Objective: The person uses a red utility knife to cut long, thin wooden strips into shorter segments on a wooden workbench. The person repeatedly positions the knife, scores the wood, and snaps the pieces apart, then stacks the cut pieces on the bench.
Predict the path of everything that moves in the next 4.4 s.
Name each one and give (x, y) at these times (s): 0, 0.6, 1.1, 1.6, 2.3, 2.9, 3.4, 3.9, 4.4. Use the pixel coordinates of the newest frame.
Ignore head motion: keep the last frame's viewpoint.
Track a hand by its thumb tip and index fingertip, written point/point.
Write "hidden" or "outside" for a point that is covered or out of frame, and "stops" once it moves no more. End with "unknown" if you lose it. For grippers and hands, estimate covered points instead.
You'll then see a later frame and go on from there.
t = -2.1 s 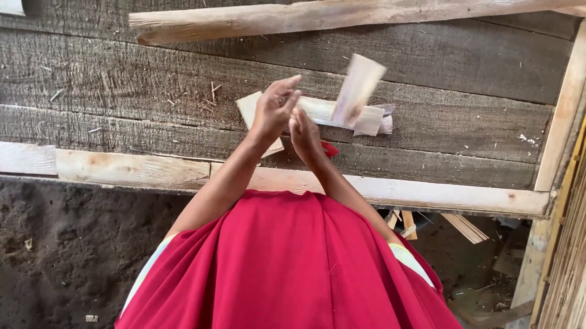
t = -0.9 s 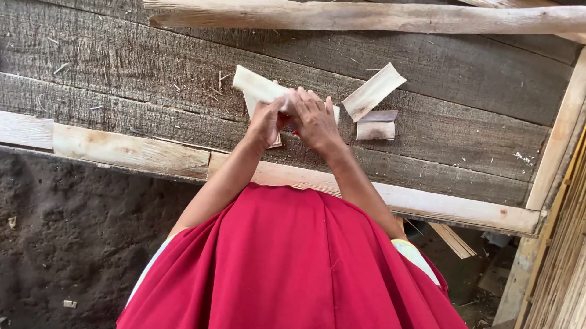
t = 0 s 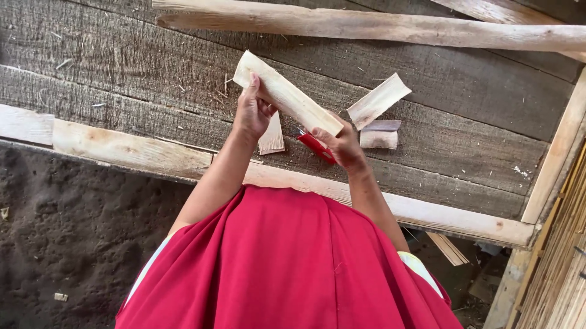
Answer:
long pale wooden strip: (288, 96) (277, 105) (282, 102) (290, 105) (291, 110) (291, 105) (293, 104) (295, 103) (282, 93)
left hand: (253, 75)/(260, 75) (228, 66)/(244, 72) (259, 89)/(252, 72) (285, 103)/(283, 80) (280, 105)/(278, 82) (283, 111)/(281, 83) (285, 106)/(280, 77) (280, 97)/(277, 71) (244, 76)/(246, 70)
right hand: (312, 130)/(313, 111) (307, 135)/(295, 123) (309, 77)/(316, 63) (305, 77)/(311, 64) (305, 79)/(309, 67) (303, 73)/(298, 61) (301, 73)/(300, 64) (314, 80)/(311, 72) (300, 105)/(304, 103)

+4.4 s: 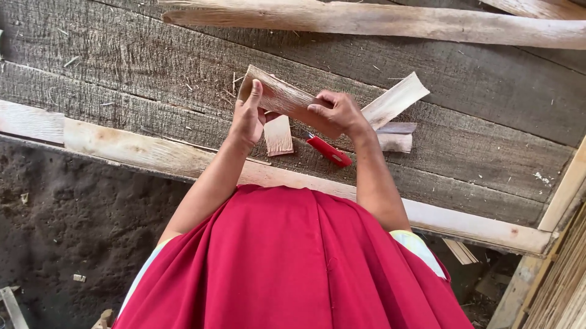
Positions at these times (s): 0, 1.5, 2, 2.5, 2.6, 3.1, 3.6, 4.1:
long pale wooden strip: (291, 101) (289, 97) (285, 107) (299, 123) (301, 128) (309, 130) (313, 93) (287, 96)
left hand: (252, 82)/(254, 73) (286, 100)/(285, 88) (275, 93)/(274, 82) (291, 97)/(301, 109) (292, 100)/(302, 112) (313, 123)/(316, 126) (244, 98)/(251, 84) (260, 85)/(252, 70)
right hand: (309, 111)/(313, 108) (303, 119)/(307, 118) (302, 126)/(305, 111) (290, 108)/(295, 94) (293, 112)/(298, 98) (302, 104)/(295, 85) (348, 94)/(346, 93) (327, 97)/(321, 108)

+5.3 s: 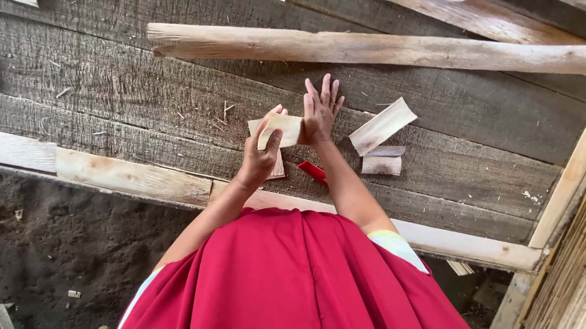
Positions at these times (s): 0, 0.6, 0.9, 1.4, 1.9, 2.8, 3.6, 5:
long pale wooden strip: (293, 131) (297, 134) (308, 138) (295, 136) (277, 127) (267, 143) (273, 138) (291, 119)
red utility knife: (315, 173) (315, 173) (315, 173) (315, 173) (315, 173) (315, 173) (315, 179) (333, 153)
left hand: (282, 130)/(278, 107) (279, 138)/(277, 116) (301, 155)/(304, 132) (288, 145)/(287, 122) (233, 115)/(249, 101) (230, 126)/(244, 127) (263, 142)/(264, 130) (303, 144)/(293, 106)
right hand: (305, 95)/(307, 78) (314, 89)/(315, 83) (321, 89)/(320, 84) (312, 99)/(310, 93) (308, 106)/(317, 127) (286, 171)/(285, 155) (287, 176)/(301, 155) (317, 158)/(332, 148)

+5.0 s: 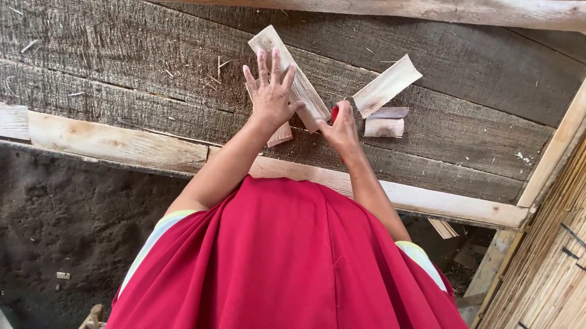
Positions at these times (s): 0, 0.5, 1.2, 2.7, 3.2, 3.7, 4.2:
long pale wooden strip: (291, 79) (290, 76) (290, 75) (291, 77) (290, 77) (248, 112) (106, 113)
red utility knife: (336, 115) (311, 127) (304, 119) (337, 127) (339, 118) (276, 117) (141, 113)
left hand: (305, 106)/(294, 64) (304, 105)/(291, 78) (300, 102)/(297, 58) (306, 103)/(287, 54) (264, 74)/(230, 56) (203, 72)/(213, 72) (39, 77)/(56, 79)
right hand: (319, 121)/(335, 110) (310, 124)/(311, 119) (309, 124)/(303, 101) (328, 124)/(337, 123) (317, 117)/(323, 111) (257, 136)/(259, 118) (121, 128)/(126, 115)

